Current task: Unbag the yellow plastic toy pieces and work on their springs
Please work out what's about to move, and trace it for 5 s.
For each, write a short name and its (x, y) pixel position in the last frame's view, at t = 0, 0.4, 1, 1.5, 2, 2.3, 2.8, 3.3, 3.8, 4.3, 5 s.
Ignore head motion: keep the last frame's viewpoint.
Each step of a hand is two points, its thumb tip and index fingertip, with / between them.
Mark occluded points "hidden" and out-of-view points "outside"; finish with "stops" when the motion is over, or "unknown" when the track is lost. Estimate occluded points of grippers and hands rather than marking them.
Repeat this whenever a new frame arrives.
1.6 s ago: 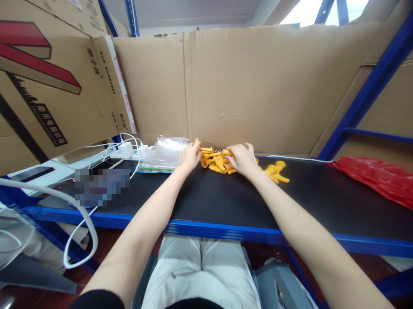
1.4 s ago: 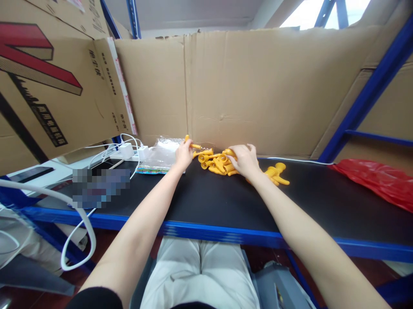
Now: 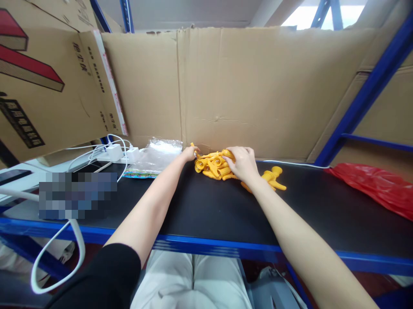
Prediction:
yellow T-shaped toy piece with metal spring: (193, 149) (188, 151) (185, 157) (187, 158) (187, 158) (187, 158) (187, 158) hidden hidden hidden hidden
yellow plastic cap: (226, 153) (226, 154) (225, 154) (226, 155) (224, 154) (226, 154) (263, 153) (256, 157) stops
yellow T-shaped toy piece with metal spring: (269, 183) (269, 183) (269, 183) (269, 183) (269, 183) (269, 183) (269, 183) (269, 183) (269, 183) (269, 183) (261, 171)
yellow plastic cap: (268, 175) (268, 175) (268, 175) (268, 175) (268, 175) (268, 175) (268, 175) (268, 175) (268, 175) (268, 175) (258, 153)
left hand: (194, 156)/(199, 153) (185, 158)/(191, 158) (186, 169)/(188, 165) (187, 171)/(187, 168) (179, 173)/(184, 167) (182, 169)/(188, 166) (189, 166)/(195, 161) (191, 165)/(198, 163) (191, 165)/(198, 164) (192, 164)/(199, 164) (193, 160)/(202, 158)
right hand: (226, 156)/(225, 152) (226, 156)/(225, 152) (225, 156)/(224, 152) (225, 157)/(224, 153) (224, 157)/(224, 153) (224, 155)/(225, 152) (263, 147)/(267, 150) (255, 156)/(261, 157) (260, 154)/(264, 153) (261, 163)/(268, 163) (254, 148)/(258, 149)

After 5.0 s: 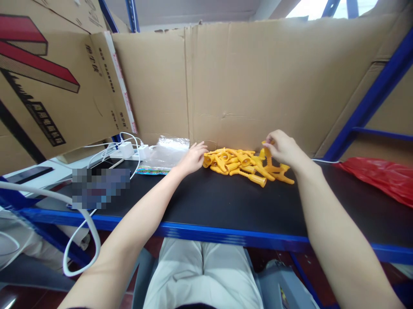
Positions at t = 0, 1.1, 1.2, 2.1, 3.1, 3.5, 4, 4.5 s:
yellow T-shaped toy piece with metal spring: (270, 166) (224, 152) (222, 148) (214, 148) (213, 152) (212, 153) (212, 153) (203, 153)
yellow plastic cap: (267, 148) (239, 146) (239, 145) (229, 152) (232, 153) (230, 154) (230, 154) (270, 145)
left hand: (202, 156)/(210, 154) (220, 157)/(218, 157) (215, 151)/(214, 149) (211, 153)/(213, 144) (212, 157)/(212, 149) (210, 158)/(211, 150) (210, 158)/(211, 151) (204, 156)/(203, 150)
right hand: (262, 143)/(267, 145) (238, 143)/(240, 147) (237, 145)/(239, 148) (227, 155)/(225, 147) (232, 155)/(230, 152) (231, 156)/(227, 153) (231, 158)/(228, 154) (266, 146)/(270, 141)

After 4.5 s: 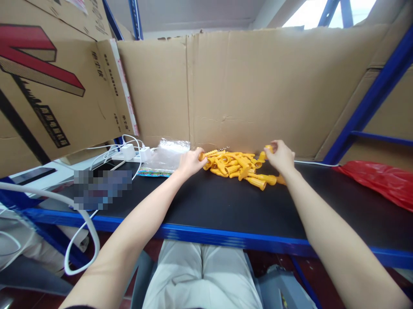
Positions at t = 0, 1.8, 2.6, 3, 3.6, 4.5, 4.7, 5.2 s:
yellow T-shaped toy piece with metal spring: (203, 155) (197, 145) (198, 156) hidden hidden hidden hidden hidden
yellow plastic cap: (268, 149) (269, 157) stops
yellow T-shaped toy piece with metal spring: (281, 180) (281, 180) (281, 180) (277, 171) (268, 151) (216, 154) stops
yellow plastic cap: (283, 169) (283, 169) (283, 169) (279, 159) (271, 138) (233, 159) stops
left hand: (204, 158)/(203, 153) (192, 152)/(201, 147) (194, 162)/(200, 161) (201, 151)/(205, 147) (212, 153)/(219, 151) (215, 158)/(216, 153) stops

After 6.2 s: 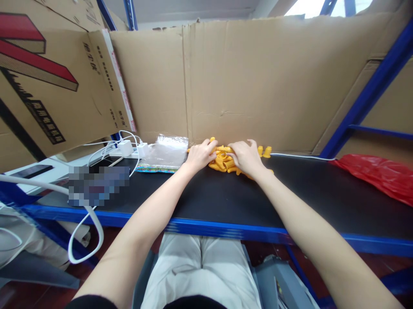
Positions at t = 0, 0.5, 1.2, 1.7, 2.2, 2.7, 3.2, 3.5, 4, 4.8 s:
yellow T-shaped toy piece with metal spring: (214, 146) (214, 151) (214, 151) (214, 151) (214, 151) (213, 152) (198, 139) (194, 141) (194, 142) (193, 148)
yellow plastic cap: (229, 149) (227, 151) (228, 150) (228, 150) (229, 150) (231, 138) (279, 153) (276, 153) stops
left hand: (213, 152)/(215, 146) (213, 157)/(214, 150) (213, 156)/(213, 149) (213, 156)/(213, 149) (214, 157)/(212, 150) (216, 160)/(214, 163) (206, 143)/(206, 145) (200, 143)/(202, 142) (199, 147)/(198, 143) (191, 159)/(197, 149)
right hand: (230, 152)/(227, 149) (230, 152)/(228, 152) (228, 154)/(226, 150) (230, 153)/(228, 152) (233, 152)/(228, 151) (239, 138)/(233, 139) (276, 152)/(281, 152) (276, 158)/(283, 154) (274, 158)/(274, 158) (274, 158)/(272, 158)

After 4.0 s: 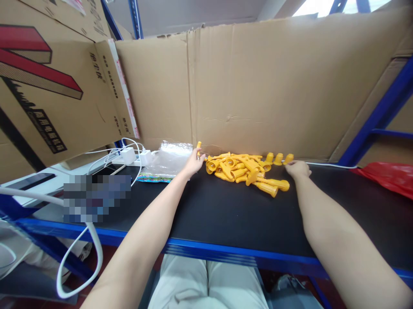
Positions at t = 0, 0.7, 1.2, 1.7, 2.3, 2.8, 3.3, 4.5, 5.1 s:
yellow T-shaped toy piece with metal spring: (199, 149) (197, 155) (199, 159) hidden hidden hidden hidden hidden hidden
yellow T-shaped toy piece with metal spring: hidden hidden hidden (262, 164) (258, 141) (259, 128) (216, 148) (214, 156) (219, 160)
yellow plastic cap: hidden hidden hidden hidden (266, 145) (270, 137) (237, 148) (233, 156) (237, 153)
left hand: (204, 155)/(202, 150) (196, 167)/(202, 156) (200, 165)/(201, 164) (204, 159)/(209, 155) (212, 158)/(220, 146) (218, 167)/(221, 157) (214, 154)/(215, 145) (213, 161)/(213, 155) (226, 167)/(224, 168)
right hand: (286, 166)/(286, 166) (286, 166)/(284, 166) (277, 153)/(275, 153) (263, 167)/(264, 165) (266, 148)/(263, 142) (272, 141)/(265, 132) (240, 153)/(235, 144) (230, 158)/(229, 156) (242, 151)/(235, 153)

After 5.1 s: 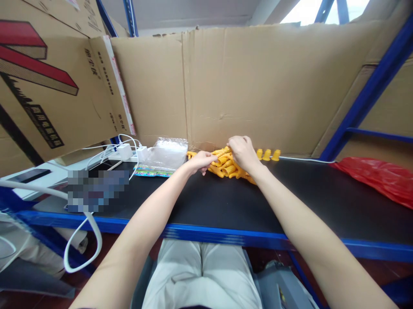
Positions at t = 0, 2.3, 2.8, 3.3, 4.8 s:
yellow T-shaped toy piece with metal spring: (212, 155) (193, 145) stops
yellow plastic cap: (228, 149) (287, 157) (279, 160) (279, 159) (281, 155)
left hand: (218, 161)/(216, 162) (195, 146)/(201, 146) (195, 146)/(201, 148) (197, 147)/(202, 148) (194, 149)/(195, 144)
right hand: (233, 147)/(227, 149) (284, 154)/(285, 156) (283, 153)/(277, 155) (282, 158)/(282, 157) (282, 163)/(282, 162)

